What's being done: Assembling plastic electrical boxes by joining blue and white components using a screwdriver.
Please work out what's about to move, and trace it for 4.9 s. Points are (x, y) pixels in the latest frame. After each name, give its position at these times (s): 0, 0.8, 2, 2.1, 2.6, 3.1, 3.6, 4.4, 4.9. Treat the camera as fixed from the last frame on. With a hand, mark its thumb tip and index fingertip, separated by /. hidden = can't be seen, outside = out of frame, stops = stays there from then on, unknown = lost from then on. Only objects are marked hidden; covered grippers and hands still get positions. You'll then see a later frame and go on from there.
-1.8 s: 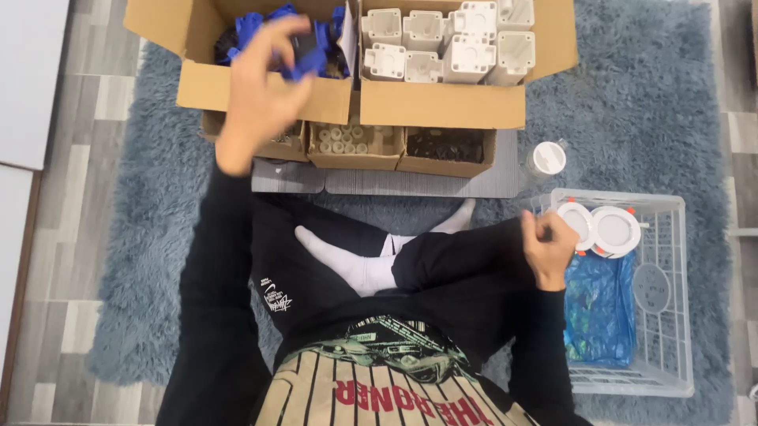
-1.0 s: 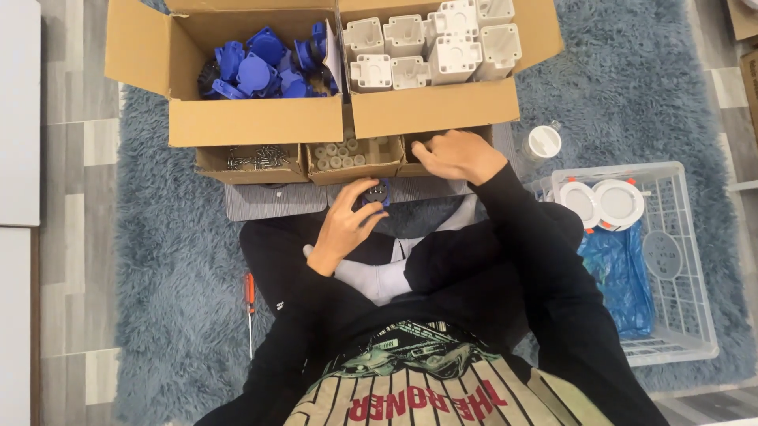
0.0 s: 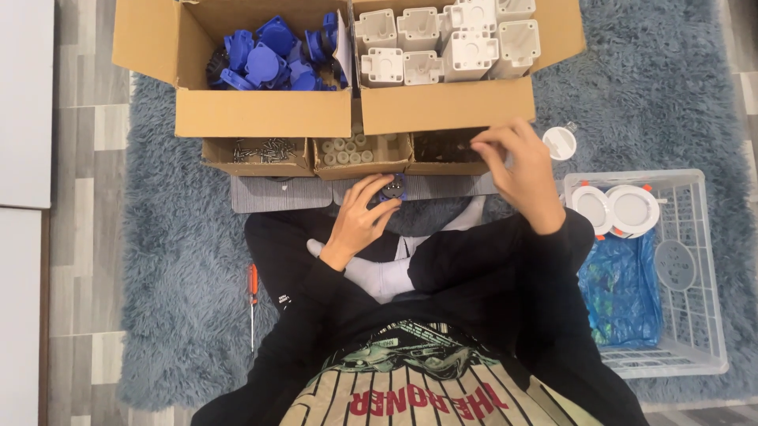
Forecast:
black rubber gasket: (459, 147) (412, 209) (397, 200) (396, 194) (395, 188) (395, 191) (395, 189) (391, 197) (392, 200)
left hand: (398, 203)/(400, 201) (404, 221)/(404, 208) (384, 207)/(390, 208) (383, 200)/(388, 201) (383, 192)/(388, 192) (386, 196)/(388, 197) (385, 200)/(385, 201) (398, 222)/(376, 185) (402, 224)/(378, 189)
right hand: (474, 144)/(475, 143) (430, 209)/(420, 201) (412, 208)/(410, 205) (412, 202)/(408, 200) (411, 194)/(407, 191) (408, 195)/(404, 193) (410, 197)/(406, 197) (404, 212)/(402, 209) (406, 216)/(404, 214)

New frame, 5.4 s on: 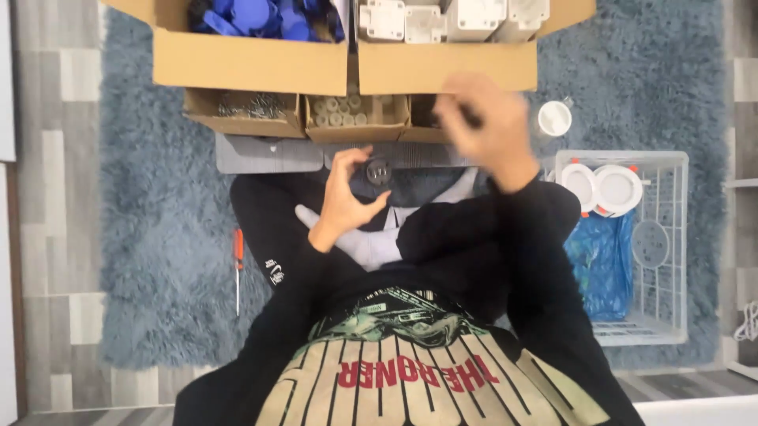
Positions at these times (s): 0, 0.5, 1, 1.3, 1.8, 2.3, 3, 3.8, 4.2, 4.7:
blue socket cover with black insert: (378, 174) (357, 184) (354, 181) (363, 192) (386, 207) (388, 210) (386, 214) (383, 217) (374, 221) (368, 220)
black rubber gasket: (378, 173) (359, 183) (356, 180) hidden hidden hidden hidden hidden hidden hidden
white plastic box housing: (477, 15) outside (451, 144) (416, 199) (414, 207) (414, 205) (411, 210) (405, 211) (393, 211) (385, 215)
left hand: (384, 194)/(364, 156) (364, 211)/(344, 172) (367, 200)/(349, 159) (378, 213)/(358, 166) (393, 225)/(383, 186) (397, 229)/(388, 189) (399, 233)/(391, 195) (388, 221)/(383, 175) (384, 217)/(381, 181) (380, 214)/(375, 184)
right hand: (445, 102)/(445, 93) outside (453, 180)/(483, 125) (424, 211)/(434, 167) (397, 233)/(403, 188) (395, 230)/(404, 187) (391, 231)/(395, 191) (383, 233)/(392, 198) (377, 234)/(384, 203) (369, 250)/(371, 203)

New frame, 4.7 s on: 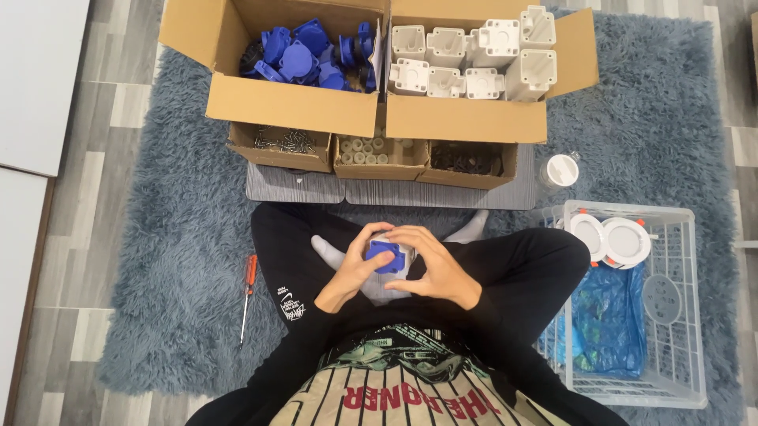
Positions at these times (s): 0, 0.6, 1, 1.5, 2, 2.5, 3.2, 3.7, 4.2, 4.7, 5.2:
blue socket cover with black insert: (384, 257) (368, 252) (363, 257) (363, 257) (366, 256) (366, 257) (372, 258) (368, 256) (360, 250) (375, 255) (418, 265)
white plastic box housing: (399, 253) (388, 251) (383, 254) (383, 255) (385, 254) (386, 254) (391, 256) (387, 254) (378, 245) (384, 243) (412, 246)
small translucent white plug: hidden hidden hidden hidden hidden hidden hidden (400, 152) (392, 248) (401, 250) hidden
left hand: (395, 252)/(392, 225) (374, 235)/(385, 229) (368, 239)/(381, 235) (368, 239)/(382, 236) (370, 238)/(383, 237) (369, 237)/(384, 236) (372, 236)/(387, 236) (364, 234)/(383, 234) (355, 231)/(372, 225) (386, 245)/(384, 229) (430, 269)/(415, 234)
right hand: (383, 283)/(388, 239) (392, 178)/(387, 156) (365, 147)/(378, 159) (356, 145)/(380, 158) (349, 151)/(379, 165) (350, 147)/(382, 163) (351, 142)/(385, 165) (393, 159)/(389, 152) (396, 256)/(390, 245) (404, 256)/(402, 250) (423, 234)/(421, 250)

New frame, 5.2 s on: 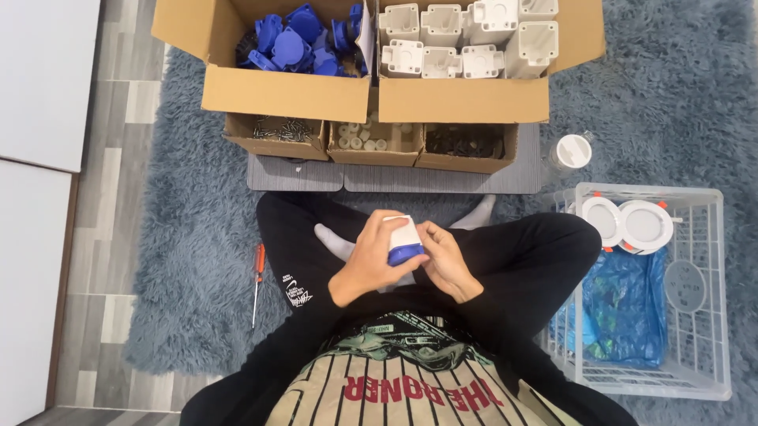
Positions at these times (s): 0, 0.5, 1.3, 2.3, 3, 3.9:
blue socket cover with black insert: (405, 253) (400, 196) (407, 171) stops
white plastic box housing: (402, 234) (400, 201) (405, 179) stops
orange-handled screwdriver: (258, 278) (258, 278) (258, 278) (259, 247) (368, 212) (275, 105)
left hand: (424, 257)/(408, 222) (418, 214)/(395, 178) (276, 216)/(267, 216) (273, 244)/(258, 238) (356, 231)/(357, 226) (355, 229)/(347, 214)
right hand: (417, 222)/(416, 237) (420, 229)/(409, 231) (393, 262)/(398, 258) (381, 262)/(375, 235) (412, 219)/(432, 195) (332, 132)/(339, 120)

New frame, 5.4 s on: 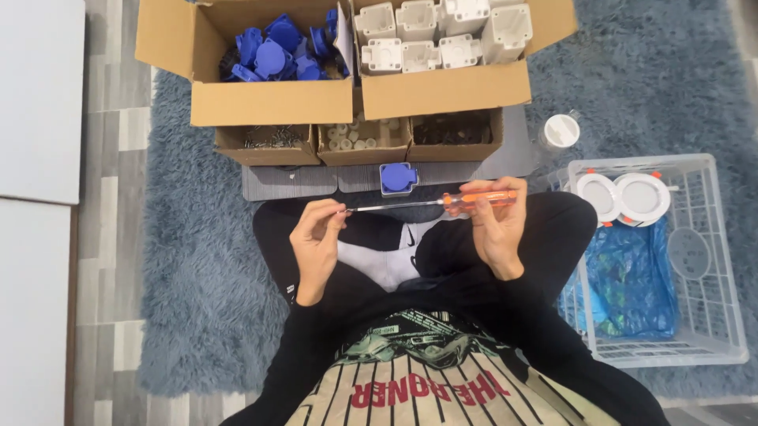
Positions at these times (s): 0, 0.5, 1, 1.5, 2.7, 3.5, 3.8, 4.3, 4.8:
orange-handled screwdriver: (448, 201) (447, 208) (484, 158) (439, 132) (412, 131) (411, 133) (408, 132) (409, 139) (411, 132)
small metal screw: (351, 209) (353, 209) (379, 202) (395, 170) hidden hidden hidden hidden hidden
left hand: (343, 212)/(345, 205) (345, 207)/(349, 202) (390, 221)/(378, 191) (407, 198)/(392, 179) stops
right hand: (481, 197)/(497, 187) (471, 209)/(496, 196) (501, 148)/(554, 110) (448, 117)/(460, 104) (428, 132)/(396, 77) (433, 137)/(388, 69) (399, 138)/(394, 89) (428, 143)/(390, 75) (382, 134)/(402, 87)

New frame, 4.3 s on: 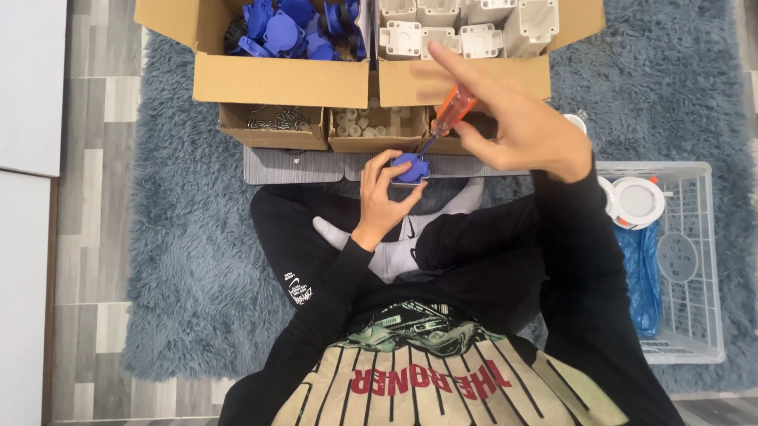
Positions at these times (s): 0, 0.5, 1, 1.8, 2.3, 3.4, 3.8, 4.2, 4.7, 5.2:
right hand: (460, 129)/(432, 53) (410, 118)/(438, 67) (449, 131)/(430, 65) (442, 130)/(425, 64) (414, 119)/(419, 65) (436, 134)/(420, 74) (391, 123)/(425, 76) (436, 136)/(417, 80) (413, 121)/(425, 63) (481, 117)/(494, 87)

